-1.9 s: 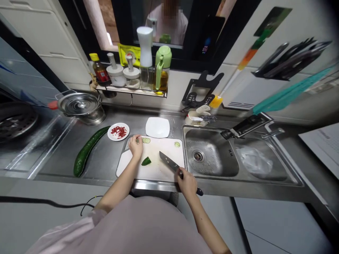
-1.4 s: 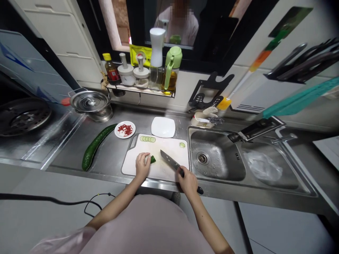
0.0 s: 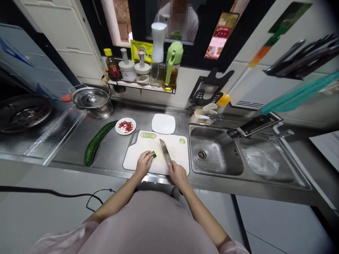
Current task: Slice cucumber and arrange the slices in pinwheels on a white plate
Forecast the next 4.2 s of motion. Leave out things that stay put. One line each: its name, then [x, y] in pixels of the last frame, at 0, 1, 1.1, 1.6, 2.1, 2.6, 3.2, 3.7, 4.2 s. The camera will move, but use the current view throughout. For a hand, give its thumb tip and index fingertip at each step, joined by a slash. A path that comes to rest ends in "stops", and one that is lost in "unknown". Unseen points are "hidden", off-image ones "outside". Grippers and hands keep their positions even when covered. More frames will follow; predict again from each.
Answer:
black-handled kitchen knife: [167, 157] [159, 157] [159, 157] [159, 158] [159, 159] [158, 157] [158, 157] [157, 156] [157, 154]
right hand: [169, 163]/[170, 165] [163, 164]/[164, 164] [163, 164]/[163, 164] [163, 165]/[164, 166] [165, 167]/[164, 167] [163, 165]/[162, 165] [163, 165]/[161, 164] [162, 163]/[161, 163] [161, 162]/[159, 160]

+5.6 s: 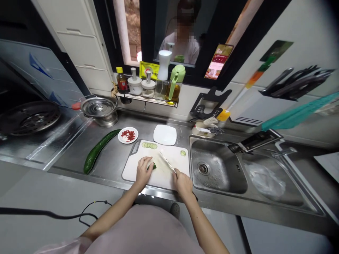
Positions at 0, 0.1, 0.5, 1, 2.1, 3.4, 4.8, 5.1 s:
black-handled kitchen knife: [171, 167] [172, 168] [174, 174] [177, 173] [179, 172] [179, 171] [177, 168] [172, 166]
thin cucumber slice: hidden hidden [171, 169] [172, 169] [160, 154] hidden hidden hidden
left hand: [152, 163]/[153, 157] [155, 161]/[156, 154] [168, 173]/[168, 167] [169, 173]/[170, 171] [160, 154]/[159, 153] [151, 143]/[151, 141] [151, 166]/[153, 163] [151, 166]/[153, 163]
right hand: [174, 172]/[174, 171] [175, 173]/[174, 172] [177, 179]/[176, 172] [180, 180]/[179, 175] [184, 180]/[183, 176] [184, 176]/[183, 174] [178, 176]/[179, 178] [174, 175]/[174, 173]

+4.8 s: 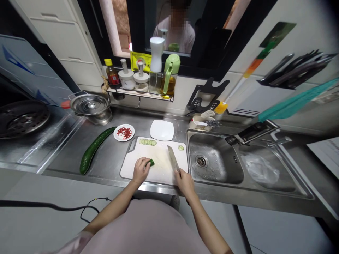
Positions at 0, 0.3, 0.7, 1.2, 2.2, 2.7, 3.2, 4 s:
black-handled kitchen knife: [175, 163] [170, 161] [162, 163] [157, 164] [156, 165] [156, 166] [154, 163] [154, 162]
right hand: [177, 171]/[177, 173] [173, 170]/[173, 168] [165, 170]/[165, 170] [161, 172]/[161, 172] [162, 174]/[161, 174] [161, 174]/[160, 173] [160, 171]/[158, 170] [159, 170]/[157, 169]

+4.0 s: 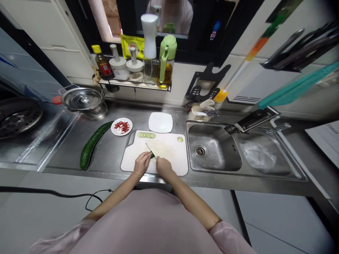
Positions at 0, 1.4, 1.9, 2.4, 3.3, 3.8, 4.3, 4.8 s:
black-handled kitchen knife: [154, 155] [167, 158] [171, 163] [173, 157] [178, 157] [178, 154] [163, 155] [162, 157]
thin cucumber slice: hidden [164, 152] [166, 158] [158, 143] [155, 135] stops
left hand: [150, 157]/[153, 154] [160, 151]/[160, 145] [167, 166]/[168, 160] [156, 142]/[157, 141] [153, 135]/[154, 133] [150, 132]/[150, 131] [148, 151]/[149, 150] [153, 158]/[151, 153]
right hand: [160, 162]/[157, 161] [171, 166]/[171, 158] [171, 167]/[172, 160] [178, 164]/[178, 160] [181, 162]/[182, 164] [181, 161]/[181, 162] [166, 161]/[166, 162] [166, 163]/[166, 164]

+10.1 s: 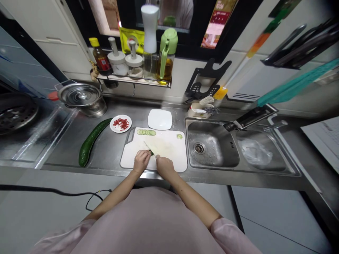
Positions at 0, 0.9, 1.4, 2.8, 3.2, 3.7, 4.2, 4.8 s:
black-handled kitchen knife: [153, 153] [154, 154] [153, 153] [167, 157] [168, 159] [171, 158] [177, 155] [178, 155]
thin cucumber slice: hidden hidden hidden [163, 155] [166, 156] [165, 153] [155, 134] [157, 131]
left hand: [150, 154]/[152, 153] [150, 154]/[152, 154] [150, 154]/[152, 153] [160, 156]/[160, 154] [164, 157]/[164, 155] [164, 151]/[163, 151] [154, 134]/[154, 132] [158, 129]/[157, 127]
right hand: [160, 161]/[158, 160] [159, 160]/[158, 160] [159, 159]/[156, 158] [170, 162]/[170, 160] [175, 164]/[169, 157] [177, 162]/[175, 162] [182, 161]/[182, 162] [183, 160]/[182, 162]

